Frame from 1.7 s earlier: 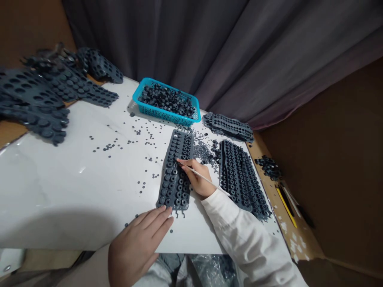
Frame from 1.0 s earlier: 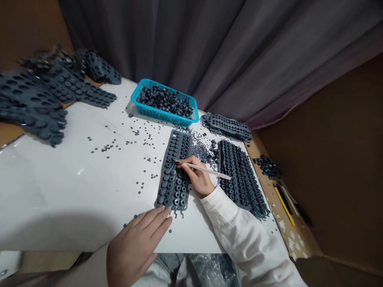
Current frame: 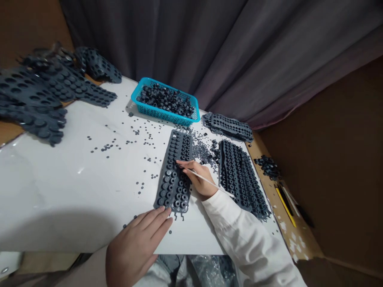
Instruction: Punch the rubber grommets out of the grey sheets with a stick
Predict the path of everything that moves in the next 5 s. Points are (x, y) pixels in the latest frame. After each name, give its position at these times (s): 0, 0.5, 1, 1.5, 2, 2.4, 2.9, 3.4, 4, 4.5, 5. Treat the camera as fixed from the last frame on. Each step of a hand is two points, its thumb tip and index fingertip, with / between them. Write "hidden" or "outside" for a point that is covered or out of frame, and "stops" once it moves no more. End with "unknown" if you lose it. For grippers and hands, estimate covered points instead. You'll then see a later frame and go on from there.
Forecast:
white stick tool: (208, 181) (207, 173) (201, 180) (199, 180) (198, 180) (193, 186) (199, 169) (205, 164) (200, 167) (196, 170) (202, 157)
right hand: (186, 170)/(183, 171) (192, 160)/(190, 159) (182, 168)/(178, 167) (181, 168)/(178, 168) (180, 168)/(178, 168) (181, 164)/(177, 163) (182, 161)/(180, 162) (189, 151)/(185, 150) (182, 156)/(179, 157) (186, 150)/(181, 150) (183, 151)/(182, 151)

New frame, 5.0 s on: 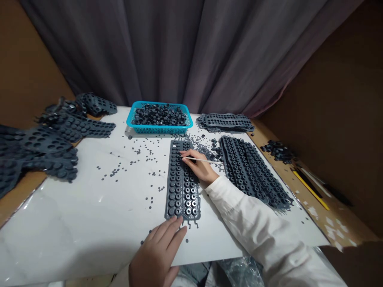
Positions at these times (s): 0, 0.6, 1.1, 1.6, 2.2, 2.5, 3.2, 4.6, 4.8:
white stick tool: (202, 160) (203, 156) (199, 161) (201, 151) (200, 149) (199, 148) (198, 151) (203, 140) (206, 159)
right hand: (182, 158)/(182, 158) (187, 150)/(184, 150) (183, 154)/(181, 155) (184, 150)/(184, 151) (185, 144)/(184, 145) (183, 147)/(184, 149) (183, 146)/(182, 147) (185, 138)/(184, 140) (181, 161)/(180, 161)

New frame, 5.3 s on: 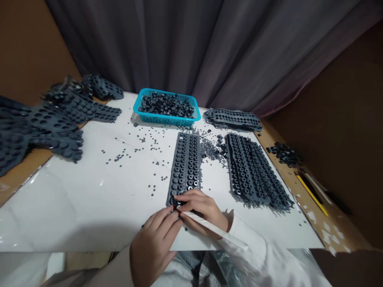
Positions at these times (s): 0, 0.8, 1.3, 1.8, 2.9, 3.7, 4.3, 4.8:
white stick tool: (212, 228) (210, 241) (210, 236) (213, 226) (212, 217) (211, 222) (211, 210) (211, 200)
left hand: (168, 243)/(182, 223) (176, 242)/(182, 220) stops
right hand: (183, 215)/(180, 213) (182, 214)/(181, 213) (183, 211)/(177, 208) (183, 215)/(179, 211) (186, 202)/(182, 200) (182, 206)/(179, 203) (182, 198)/(180, 197) (186, 188)/(183, 186)

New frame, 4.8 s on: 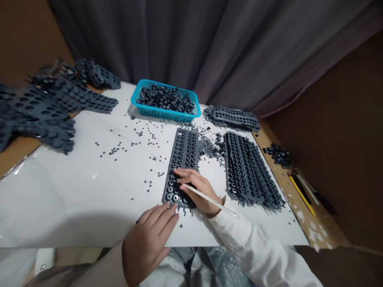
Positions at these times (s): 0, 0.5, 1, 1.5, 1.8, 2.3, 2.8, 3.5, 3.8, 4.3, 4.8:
white stick tool: (207, 198) (204, 200) (204, 188) (207, 177) (206, 170) (200, 175) (200, 161) (205, 157) (204, 156) (201, 157) (203, 149)
right hand: (182, 185)/(179, 183) (180, 185)/(176, 185) (180, 181)/(178, 179) (187, 164)/(183, 162) (184, 163)/(182, 161) (183, 155)/(179, 155) (181, 156)/(179, 156) (186, 146)/(184, 147) (183, 152)/(182, 152) (185, 144)/(181, 144) (183, 146)/(182, 148)

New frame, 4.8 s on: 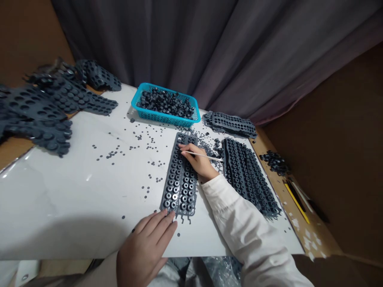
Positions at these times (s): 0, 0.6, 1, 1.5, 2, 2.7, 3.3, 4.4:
white stick tool: (202, 155) (202, 155) (203, 152) (201, 152) (201, 146) (208, 140) (241, 157) (222, 164)
grey rubber grommet sheet: (181, 174) (181, 174) (181, 174) (181, 174) (181, 174) (181, 174) (188, 170) (228, 107)
left hand: (166, 246)/(178, 224) (165, 245)/(178, 224) (161, 246)/(177, 224) (159, 246)/(177, 224) (156, 247)/(177, 224) (155, 249)/(177, 224) (174, 195)/(177, 203) (313, 8)/(291, 16)
right hand: (183, 152)/(182, 153) (183, 151)/(182, 152) (185, 144)/(182, 143) (183, 145)/(182, 147) (184, 143)/(183, 143) (191, 134)/(191, 136) (218, 145)/(217, 149) (212, 152)/(210, 144)

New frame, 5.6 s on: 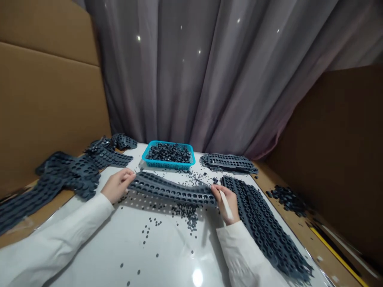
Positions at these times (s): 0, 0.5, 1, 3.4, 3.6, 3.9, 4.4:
white stick tool: (226, 204) (231, 204) (241, 186) hidden hidden (207, 215) (190, 249)
grey rubber grommet sheet: (172, 191) (173, 183) (192, 182) (233, 201) stops
grey rubber grommet sheet: (109, 158) (109, 158) (109, 158) (106, 159) (114, 142) (126, 115) (170, 216)
left hand: (139, 177)/(135, 180) (136, 171)/(136, 174) (162, 175)/(155, 184) (123, 151)/(121, 147) unknown
right hand: (214, 184)/(213, 186) (212, 183)/(211, 184) (234, 170)/(234, 170) unknown

